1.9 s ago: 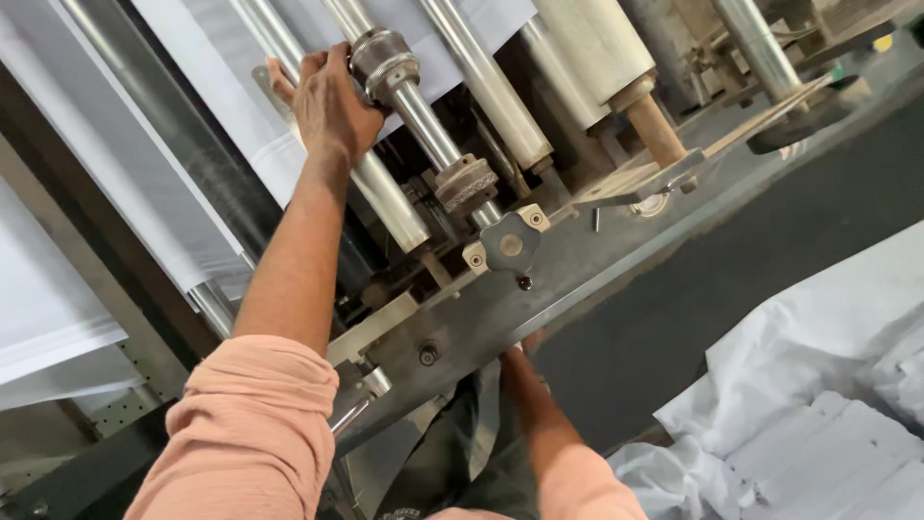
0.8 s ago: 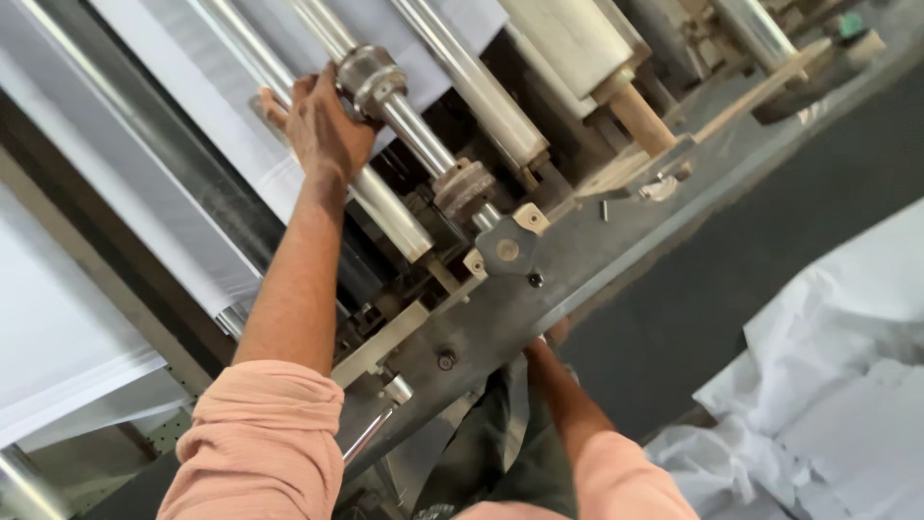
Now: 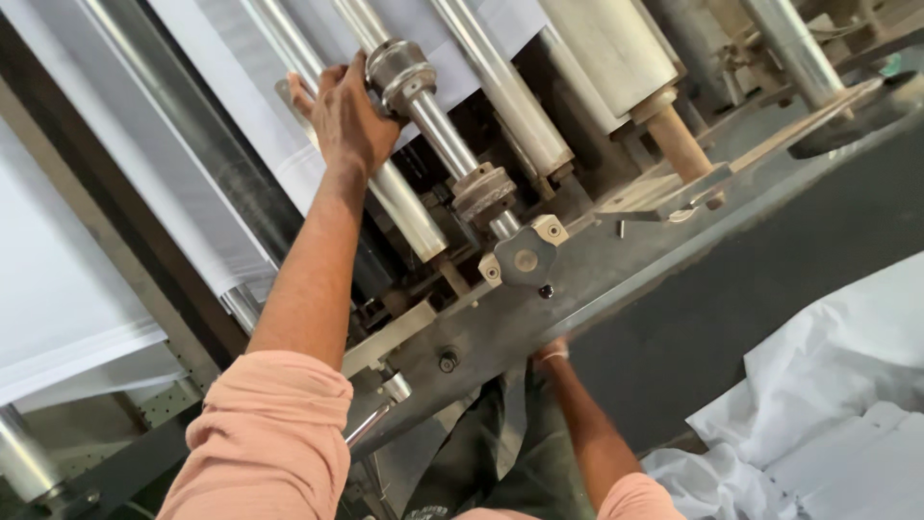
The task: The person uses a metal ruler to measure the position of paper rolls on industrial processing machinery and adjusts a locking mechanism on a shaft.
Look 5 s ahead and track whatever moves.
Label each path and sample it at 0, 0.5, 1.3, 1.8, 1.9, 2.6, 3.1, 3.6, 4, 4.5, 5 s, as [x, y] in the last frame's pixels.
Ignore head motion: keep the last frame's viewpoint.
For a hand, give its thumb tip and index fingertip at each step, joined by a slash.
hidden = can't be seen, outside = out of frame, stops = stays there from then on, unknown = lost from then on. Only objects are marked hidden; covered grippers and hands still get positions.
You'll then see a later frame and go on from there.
left hand: [399, 120]/[357, 50] [406, 115]/[322, 42] [383, 122]/[335, 44] [392, 124]/[341, 42] [386, 124]/[340, 41] [389, 118]/[342, 40] [390, 116]/[343, 40] [392, 109]/[344, 42] [393, 108]/[340, 40] stops
right hand: [544, 301]/[548, 295] [545, 282]/[549, 280] [535, 299]/[538, 298] [540, 293]/[542, 295] [571, 299]/[572, 303] [535, 287]/[537, 273] [545, 278]/[539, 280] [555, 293]/[541, 278] [546, 291]/[537, 284] [544, 287]/[537, 282] [541, 286]/[544, 275]

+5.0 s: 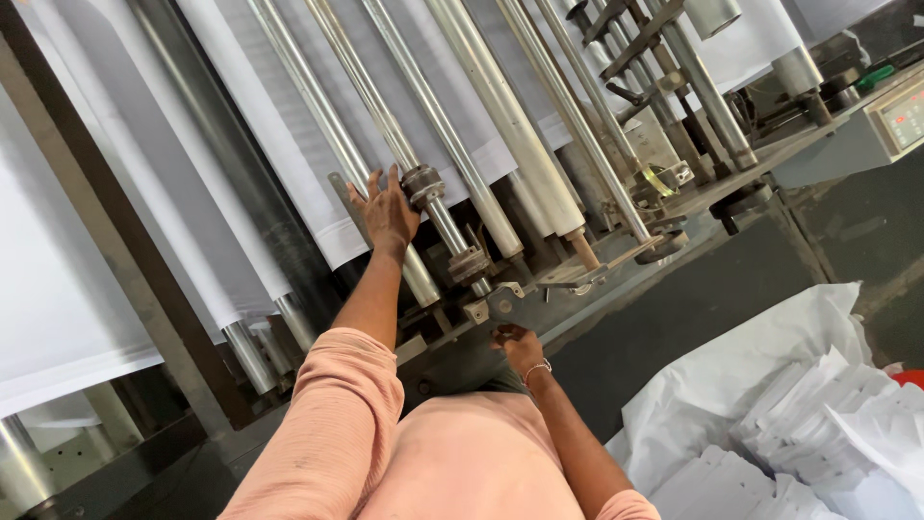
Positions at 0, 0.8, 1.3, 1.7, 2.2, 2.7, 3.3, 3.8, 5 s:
right hand: [498, 334]/[499, 328] [497, 334]/[496, 331] [535, 347]/[527, 357] [482, 355]/[478, 358] [484, 342]/[484, 343] [484, 346]/[487, 348] [469, 347]/[476, 347] [472, 349]/[482, 349] [465, 357]/[484, 357]

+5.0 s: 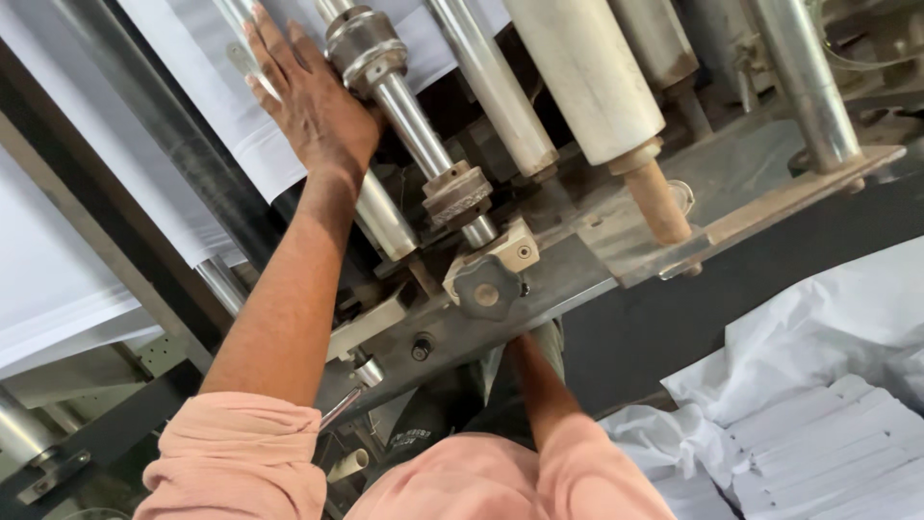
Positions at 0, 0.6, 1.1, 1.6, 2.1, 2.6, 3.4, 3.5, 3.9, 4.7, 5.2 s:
steel ruler: [245, 69] [245, 69] [245, 69] [245, 69] [254, 97] [258, 163] outside outside outside hidden hidden
left hand: [356, 101]/[288, 26] [357, 95]/[286, 20] [359, 88]/[292, 18] [360, 111]/[297, 16] [303, 191]/[267, 129] [261, 221]/[253, 197] outside outside outside unknown
right hand: [499, 283]/[527, 282] [528, 276]/[546, 274] [522, 269]/[528, 265] [526, 282]/[523, 278] [518, 288]/[528, 268] [572, 297]/[578, 305] outside outside outside unknown

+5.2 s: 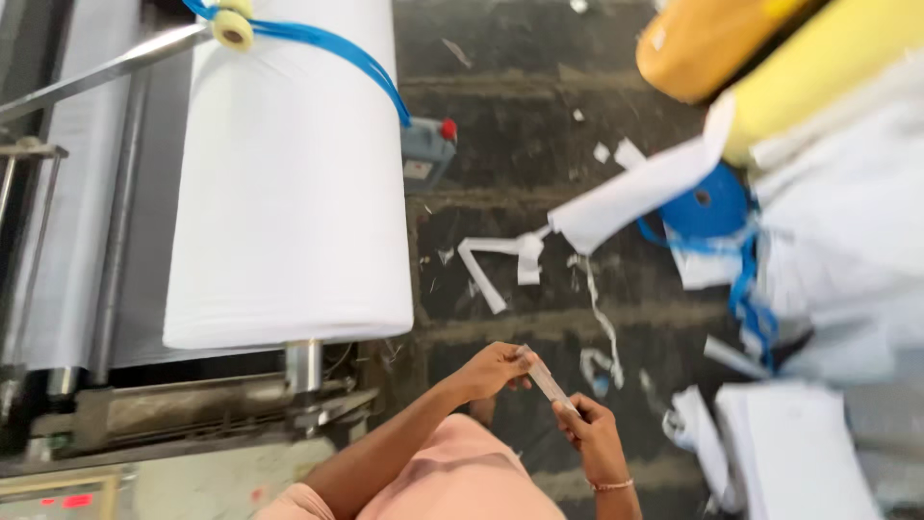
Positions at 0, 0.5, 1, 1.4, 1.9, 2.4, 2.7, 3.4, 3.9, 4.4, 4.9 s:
steel ruler: [549, 384] [554, 133] outside outside outside outside outside outside outside outside outside
left hand: [534, 348]/[540, 364] [524, 105]/[525, 100] outside outside outside outside outside outside outside outside outside
right hand: [555, 398]/[563, 413] [575, 128]/[582, 137] outside outside outside outside outside outside outside outside outside

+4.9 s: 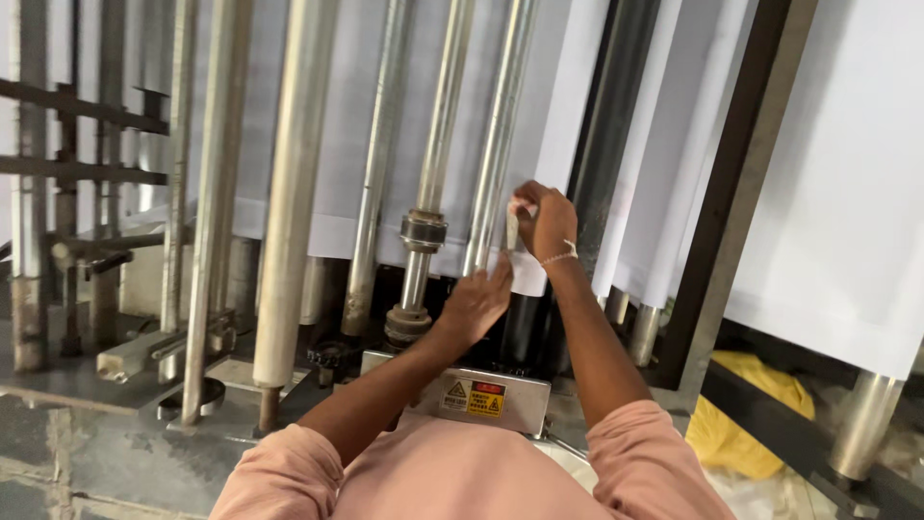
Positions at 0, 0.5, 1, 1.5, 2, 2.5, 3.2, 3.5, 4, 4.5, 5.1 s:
steel ruler: [511, 231] [503, 224] [499, 230] [442, 264] stops
small hex key: [521, 204] [514, 195] [511, 261] [405, 245] [406, 243] [391, 238] hidden hidden hidden [398, 195] [392, 189]
left hand: [491, 290]/[502, 269] [488, 284]/[496, 262] [490, 276]/[488, 263] [408, 258]/[409, 253] [392, 238]/[387, 239] [399, 238]/[393, 239] [374, 215]/[382, 215] [388, 212]/[394, 218] [384, 213]/[389, 224] [385, 187]/[387, 181] [393, 189]/[396, 187]
right hand: [517, 206]/[519, 195] [513, 200]/[517, 187] [520, 226]/[509, 222] [405, 247]/[404, 231] [425, 240]/[425, 240] [409, 241]/[416, 237] [366, 229]/[372, 229] [377, 215]/[383, 225] [367, 252]/[367, 244] [402, 195]/[399, 191] [396, 202]/[395, 202]

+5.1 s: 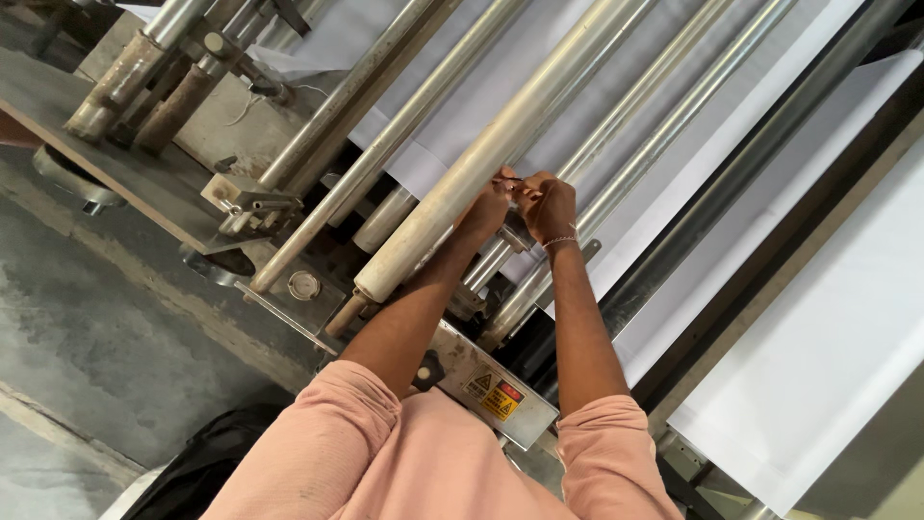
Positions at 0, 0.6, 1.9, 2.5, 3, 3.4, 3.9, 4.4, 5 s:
small hex key: [513, 181] [513, 181] [516, 187] [512, 189] [512, 187] [528, 182] [522, 200] [523, 200] [528, 191]
left hand: [507, 180]/[510, 180] [514, 172]/[517, 173] [510, 175]/[516, 177] [511, 177]/[515, 174] [513, 175]/[507, 180] [514, 174]/[514, 173] [511, 202]/[516, 198] stops
right hand: [515, 194]/[515, 193] [521, 191]/[511, 189] [515, 191]/[514, 193] [515, 198]/[514, 201] [512, 203]/[514, 200] [534, 195]/[534, 186] [530, 197]/[534, 193] [539, 196]/[546, 192] [543, 179]/[550, 176]

